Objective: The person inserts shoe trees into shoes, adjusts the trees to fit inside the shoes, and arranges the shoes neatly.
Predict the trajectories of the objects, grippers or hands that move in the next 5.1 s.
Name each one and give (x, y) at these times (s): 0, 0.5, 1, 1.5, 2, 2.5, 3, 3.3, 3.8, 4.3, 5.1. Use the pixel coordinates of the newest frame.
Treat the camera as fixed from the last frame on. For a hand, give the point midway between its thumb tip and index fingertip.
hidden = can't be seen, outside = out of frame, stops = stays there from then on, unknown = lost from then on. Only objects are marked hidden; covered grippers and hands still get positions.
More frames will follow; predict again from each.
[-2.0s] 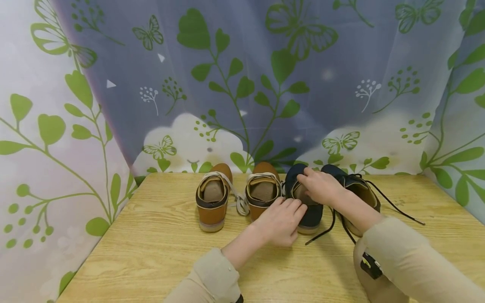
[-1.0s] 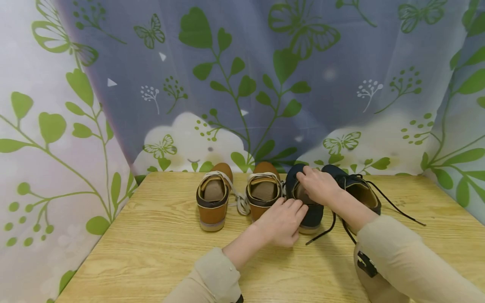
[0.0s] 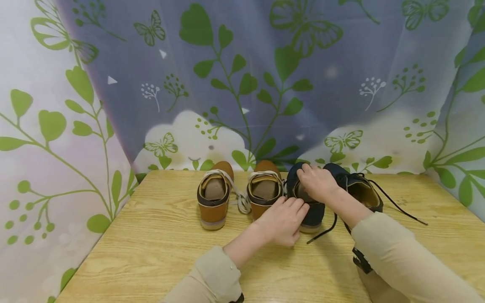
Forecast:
brown cardboard shoe tree: (374, 282) (374, 282) (374, 282) (374, 282) (374, 282) (374, 282) (374, 282) (374, 282) (374, 282) (401, 274) (397, 272)
left hand: (301, 214) (300, 214) (300, 214) (305, 208) (316, 206) (327, 207) (343, 211) (351, 209) (360, 212) (361, 217) unknown
right hand: (301, 183) (301, 183) (301, 182) (309, 179) (329, 176) (347, 183) (366, 208) (373, 225) (376, 248) (381, 267) (382, 269)

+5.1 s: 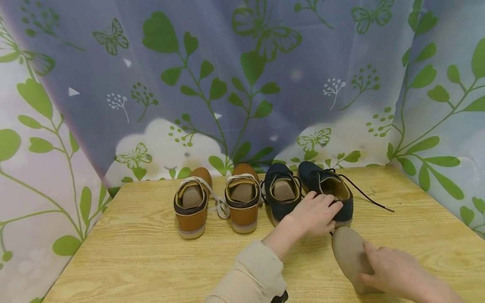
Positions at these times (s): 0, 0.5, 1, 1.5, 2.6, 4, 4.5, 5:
brown cardboard shoe tree: (355, 259) (360, 260) (369, 256) (382, 241) (374, 194) (360, 193) (355, 192) (350, 190)
right hand: (354, 258) (364, 253) (376, 248) (390, 228) (384, 182) (360, 176) (354, 175) (350, 173)

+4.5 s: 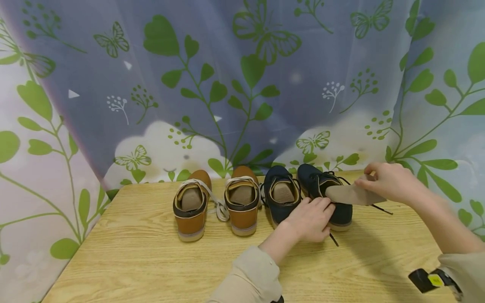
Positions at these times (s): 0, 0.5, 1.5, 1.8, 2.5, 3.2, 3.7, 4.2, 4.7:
brown cardboard shoe tree: (355, 194) (349, 192) (343, 190) (342, 189) (336, 189) (334, 189) (332, 188) stops
right hand: (354, 177) (349, 175) (342, 175) (341, 176) (336, 178) (334, 179) (331, 179) stops

